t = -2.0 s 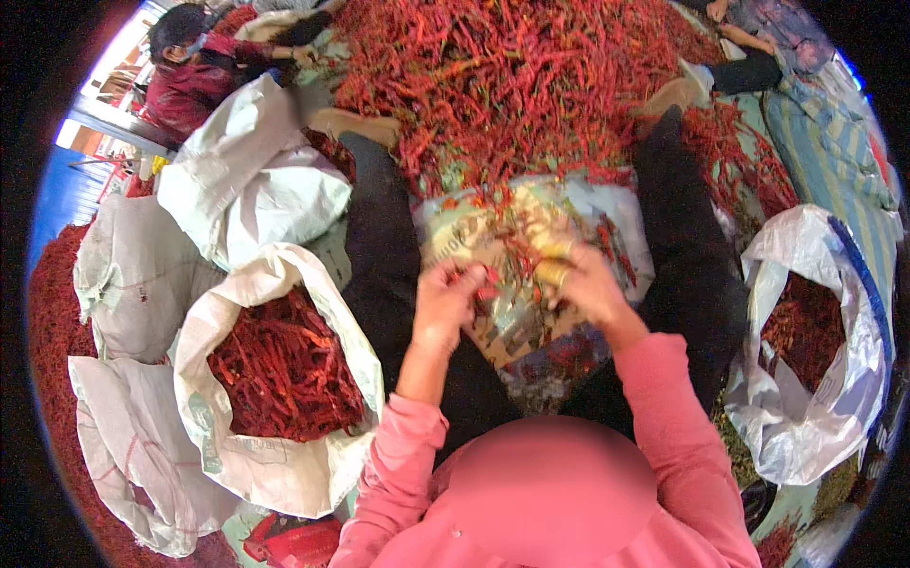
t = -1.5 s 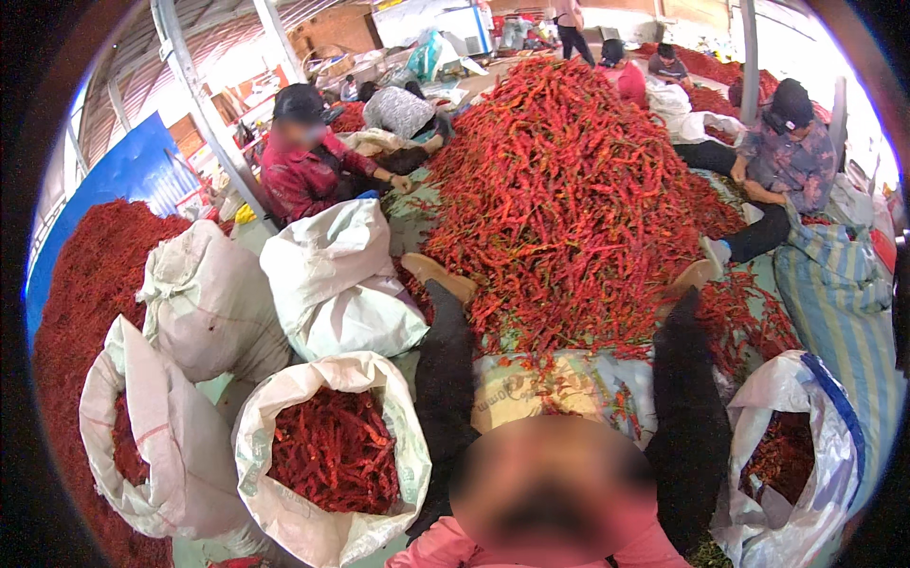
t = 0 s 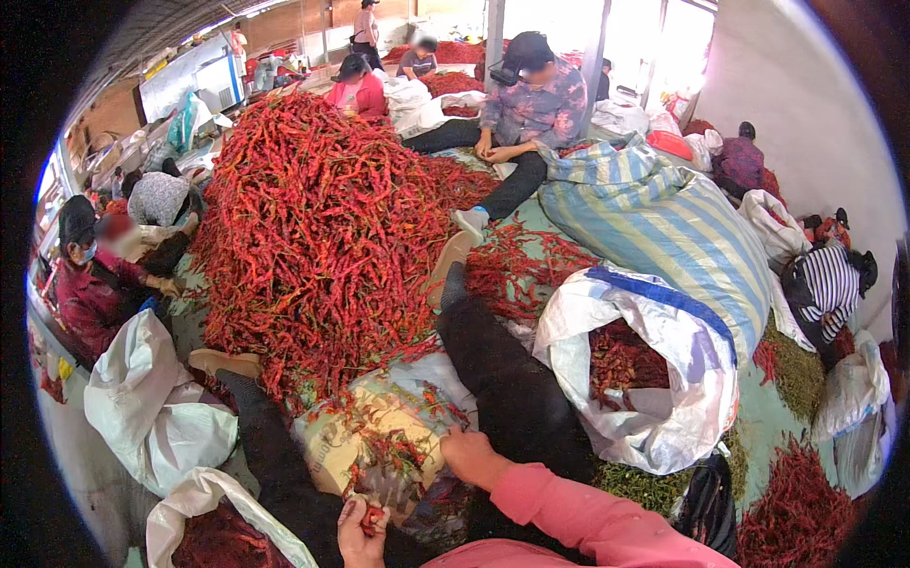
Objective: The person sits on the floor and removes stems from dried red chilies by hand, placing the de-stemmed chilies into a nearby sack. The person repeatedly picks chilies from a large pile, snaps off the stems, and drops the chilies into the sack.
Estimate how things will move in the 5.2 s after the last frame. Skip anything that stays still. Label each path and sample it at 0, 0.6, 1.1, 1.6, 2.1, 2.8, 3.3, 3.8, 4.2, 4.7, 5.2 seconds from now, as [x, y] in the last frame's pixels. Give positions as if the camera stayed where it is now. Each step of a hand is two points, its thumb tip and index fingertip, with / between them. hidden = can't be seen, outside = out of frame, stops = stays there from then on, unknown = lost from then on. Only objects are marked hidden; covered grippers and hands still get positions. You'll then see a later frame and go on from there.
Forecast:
dried red chili: [371, 518] [379, 523] [387, 523] [396, 486] [394, 495] [378, 490] [377, 488] hidden hidden hidden hidden
left hand: [356, 498]/[359, 498] [370, 503]/[371, 499] [387, 501]/[388, 498] [414, 482]/[413, 479] [409, 488]/[404, 494] [389, 481]/[386, 481] [389, 482]/[382, 478] [218, 533]/[203, 531] [363, 523]/[359, 517] [402, 503]/[402, 501] [364, 478]/[357, 476]
right hand: [461, 456]/[455, 447] [452, 437]/[453, 432] [432, 439]/[424, 438] [414, 474]/[408, 470] [413, 494]/[422, 499] [450, 506]/[447, 502] [439, 468]/[438, 460] [453, 482]/[454, 476] [473, 444]/[465, 439] [406, 451]/[412, 448] [417, 451]/[418, 441]

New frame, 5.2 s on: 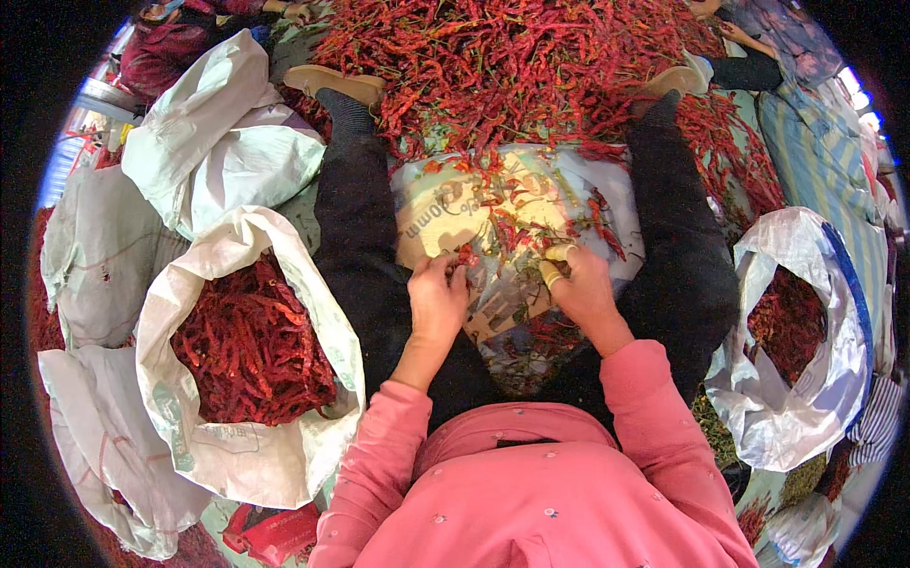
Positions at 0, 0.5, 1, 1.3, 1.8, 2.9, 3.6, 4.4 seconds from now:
small bunch of dried red chilies: [462, 258] [462, 249] [477, 304] [471, 306] [491, 320] [403, 289] [441, 273] [436, 313]
left hand: [464, 269]/[455, 263] [475, 253]/[459, 251] [498, 309]/[494, 301] [494, 305]/[491, 301] [507, 328]/[510, 319] [424, 291]/[427, 282] [468, 269]/[466, 264] [469, 310]/[472, 308]
right hand: [547, 266]/[553, 253] [547, 278]/[544, 266] [509, 286]/[507, 282] [503, 291]/[509, 287] [516, 305]/[519, 320] [525, 312]/[519, 296] [533, 314]/[528, 299] [555, 333]/[557, 334]

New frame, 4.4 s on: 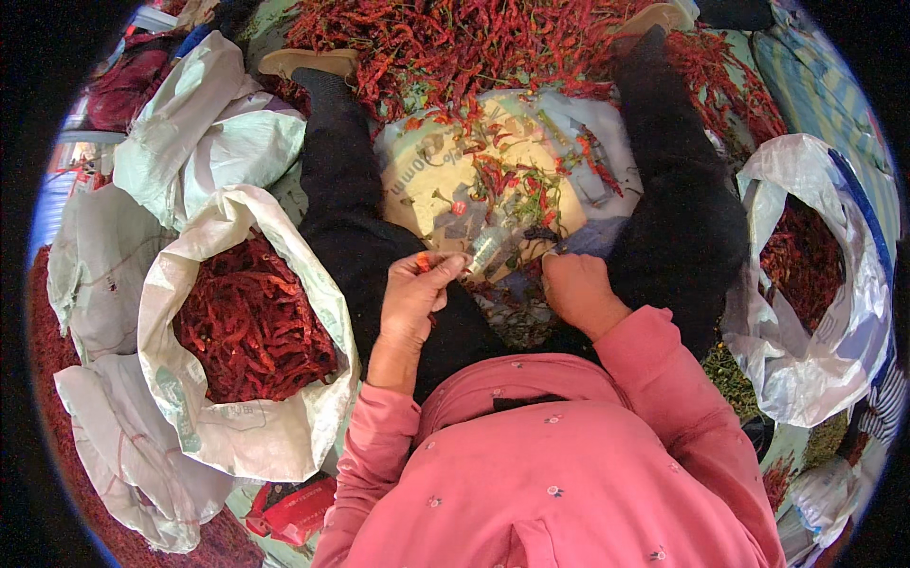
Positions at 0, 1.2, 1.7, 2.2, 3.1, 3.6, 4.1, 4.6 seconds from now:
small bunch of dried red chilies: [425, 266] [445, 292] [466, 295] [455, 293] [493, 321] [387, 284] [426, 307] [457, 306]
left hand: [459, 259]/[462, 257] [473, 293]/[468, 278] [501, 316]/[485, 248] [478, 301]/[480, 258] [519, 316]/[508, 329] [417, 264]/[423, 284] [433, 282]/[440, 271] [496, 292]/[493, 282]
right hand: [556, 279]/[558, 280] [498, 255]/[504, 249] [485, 286]/[485, 282] [544, 238]/[536, 234] [523, 329]/[532, 322] [538, 327]/[534, 323] [522, 287]/[517, 277] [502, 300]/[500, 297]

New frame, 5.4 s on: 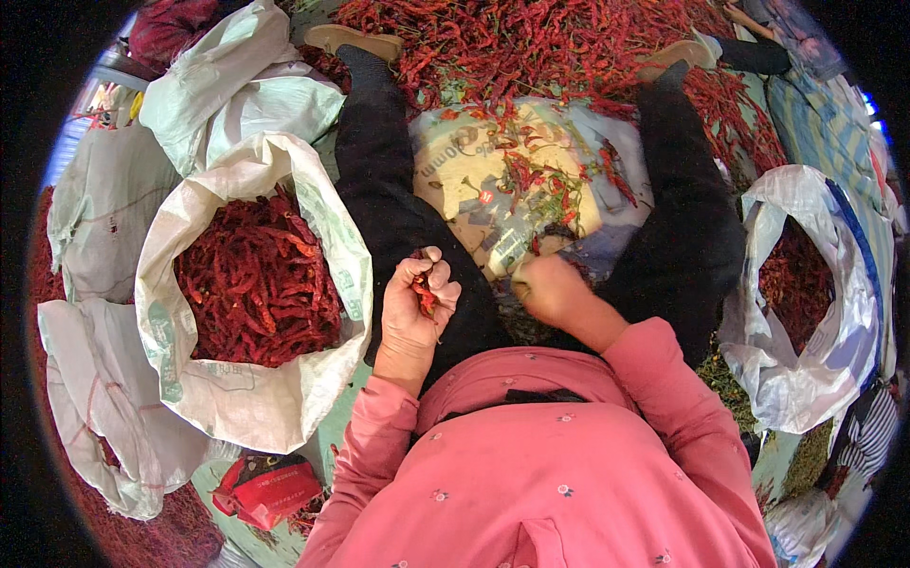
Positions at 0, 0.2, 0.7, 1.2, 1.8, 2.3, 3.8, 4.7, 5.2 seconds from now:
small bunch of dried red chilies: [424, 290] [432, 294] [452, 289] [469, 286] [460, 282] [463, 287] [470, 268] [467, 268] [530, 274]
left hand: [425, 261]/[431, 256] [433, 266]/[438, 259] [461, 255]/[477, 252] [491, 268]/[502, 272] [454, 236]/[470, 236] [451, 242]/[466, 239] [502, 259]/[509, 259] [496, 257]/[497, 275] [526, 268]/[523, 257]
right hand: [525, 288]/[527, 288] [512, 293]/[517, 292] [521, 278]/[516, 283] [506, 281]/[506, 276] [483, 312]/[484, 316] [495, 307]/[488, 308] [529, 266]/[539, 259] [558, 272]/[561, 267] [548, 266]/[551, 260]

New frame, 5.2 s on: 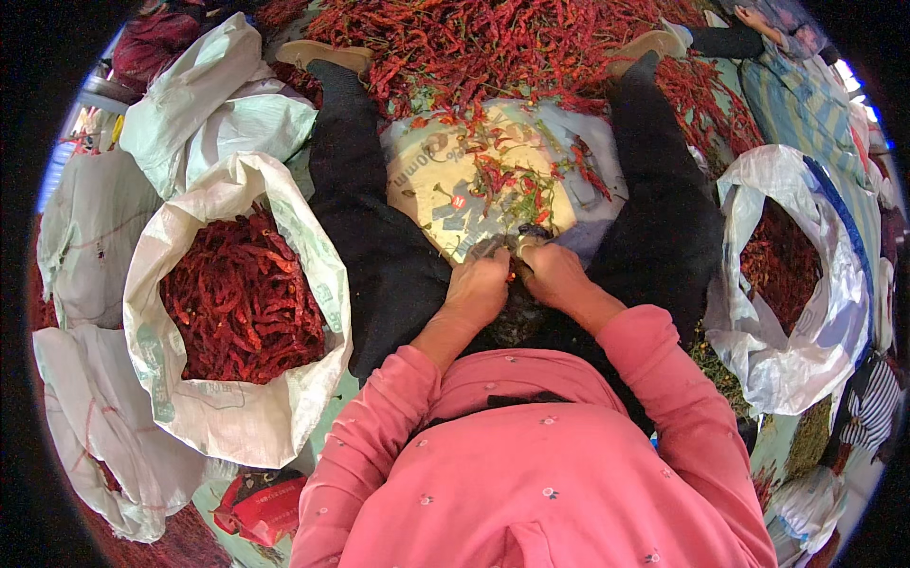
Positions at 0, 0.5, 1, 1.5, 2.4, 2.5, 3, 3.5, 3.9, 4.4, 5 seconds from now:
small bunch of dried red chilies: [508, 275] [437, 272] [420, 291] [442, 275] [411, 271] [412, 271] [437, 273] [417, 287] [417, 287] [427, 289] [447, 286]
left hand: [504, 271]/[500, 259] [453, 252]/[454, 249] [427, 267]/[432, 271] [476, 272]/[478, 273] [443, 254]/[440, 257] [445, 256]/[443, 261] [455, 255]/[462, 263] [431, 262]/[440, 253] [426, 258]/[433, 250] [446, 267]/[453, 262] [487, 282]/[483, 268]
right hand: [525, 267]/[528, 260] [520, 295]/[538, 285] [527, 271]/[534, 268] [502, 272]/[504, 277] [500, 279]/[499, 272] [500, 269]/[500, 262] [493, 272]/[486, 273] [520, 246]/[509, 239] [495, 306]/[494, 299] [507, 273]/[501, 276] [496, 272]/[490, 280]

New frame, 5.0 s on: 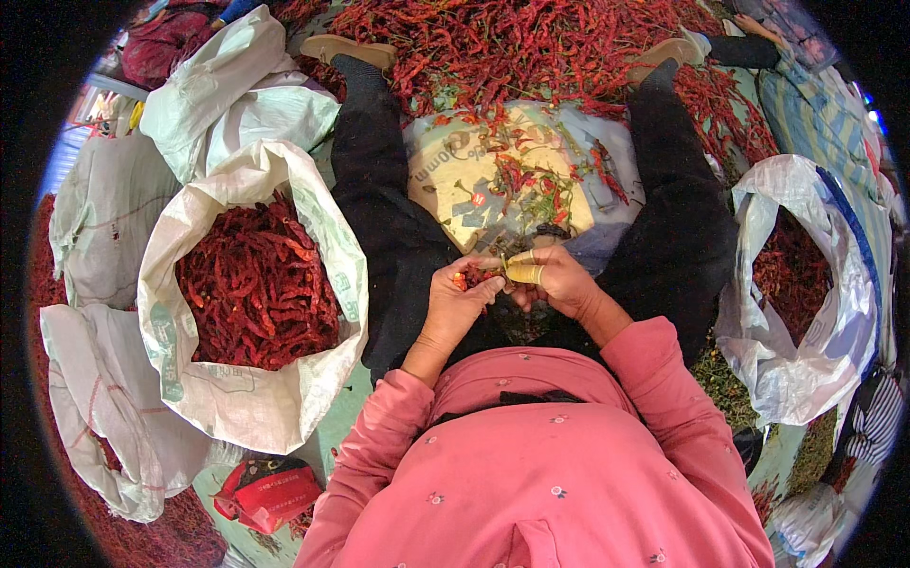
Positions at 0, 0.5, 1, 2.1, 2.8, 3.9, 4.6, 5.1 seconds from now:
small bunch of dried red chilies: [464, 281] [459, 277] [456, 281] [778, 266] hidden hidden hidden hidden
left hand: [504, 279]/[500, 265] [495, 276]/[494, 267] [484, 275]/[493, 258] [788, 221]/[782, 228] [553, 274]/[557, 262] [523, 268]/[528, 261] [522, 317]/[521, 314] [514, 314]/[510, 306]
right hand: [513, 270]/[507, 278] [509, 274]/[498, 280] [513, 264]/[498, 239] [564, 252]/[551, 234] [600, 241]/[589, 235] [564, 259]/[563, 252] [563, 261]/[560, 253] [543, 277]/[537, 269]

